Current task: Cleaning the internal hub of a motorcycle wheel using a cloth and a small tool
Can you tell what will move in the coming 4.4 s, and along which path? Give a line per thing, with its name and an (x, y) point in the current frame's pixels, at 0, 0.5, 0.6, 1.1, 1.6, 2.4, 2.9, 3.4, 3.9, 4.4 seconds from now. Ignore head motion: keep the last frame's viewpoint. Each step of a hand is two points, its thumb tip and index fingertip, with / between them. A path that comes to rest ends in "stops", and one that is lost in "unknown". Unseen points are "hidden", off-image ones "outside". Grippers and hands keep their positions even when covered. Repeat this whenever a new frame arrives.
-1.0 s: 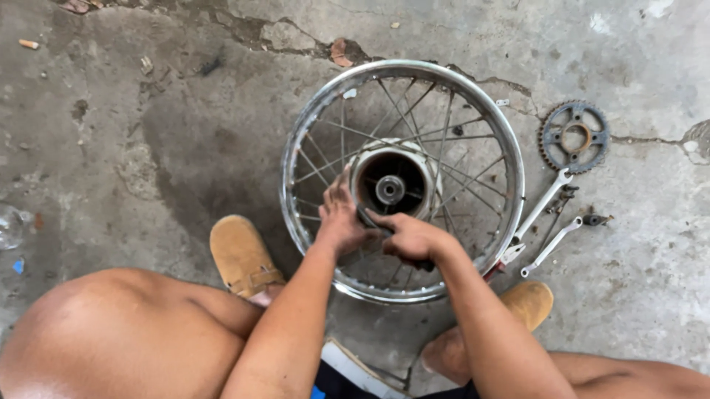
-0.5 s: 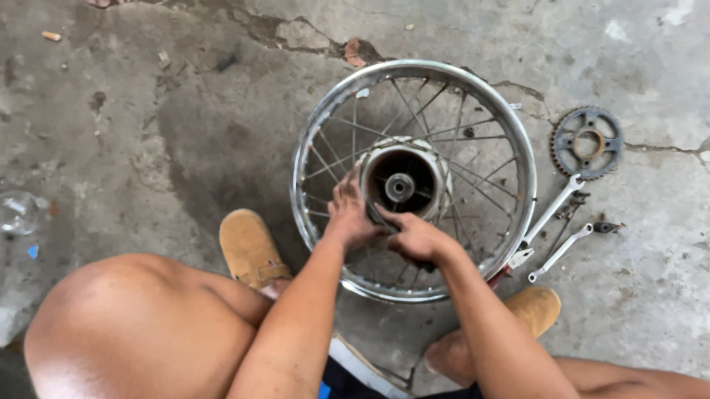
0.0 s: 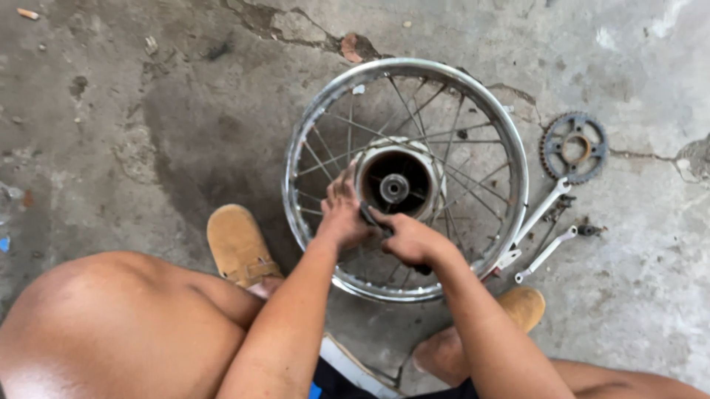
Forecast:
black-handled metal scraper: (394, 238) (393, 231) (396, 235) (400, 232) (386, 226) (381, 221) (374, 217) (376, 220) (383, 223) (385, 226)
left hand: (378, 232)/(350, 164) (385, 233)/(351, 162) (383, 231)/(352, 163) (383, 233)/(351, 161) (383, 230)/(353, 161) (384, 223)/(352, 161) (369, 217)/(351, 158) (372, 214)/(354, 158) (377, 218)/(354, 155) (380, 224)/(356, 156)
right hand: (388, 257)/(371, 222) (374, 236)/(369, 212) (381, 239)/(370, 215) (389, 245)/(375, 219) (368, 228)/(366, 195) (368, 230)/(363, 193) (359, 215)/(363, 184) (355, 210)/(360, 185) (374, 214)/(374, 202) (381, 214)/(377, 213)

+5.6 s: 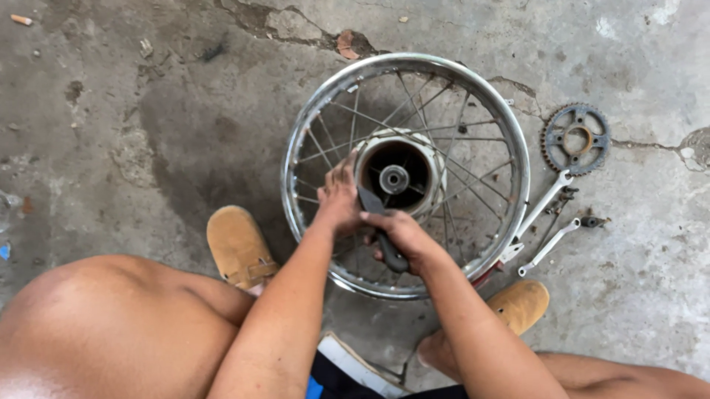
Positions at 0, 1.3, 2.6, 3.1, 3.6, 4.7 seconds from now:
black-handled metal scraper: (382, 229) (364, 210) (358, 206) (364, 206) (360, 204) (388, 186)
left hand: (369, 219)/(352, 152) (362, 188)/(348, 143) (351, 196)/(340, 148) (356, 202)/(340, 147) (360, 199)/(341, 145) (369, 211)/(349, 133)
right hand: (369, 217)/(368, 223) (356, 208)/(356, 185) (353, 209)/(358, 177) (355, 201)/(362, 172) (361, 207)/(364, 174) (388, 191)/(391, 147)

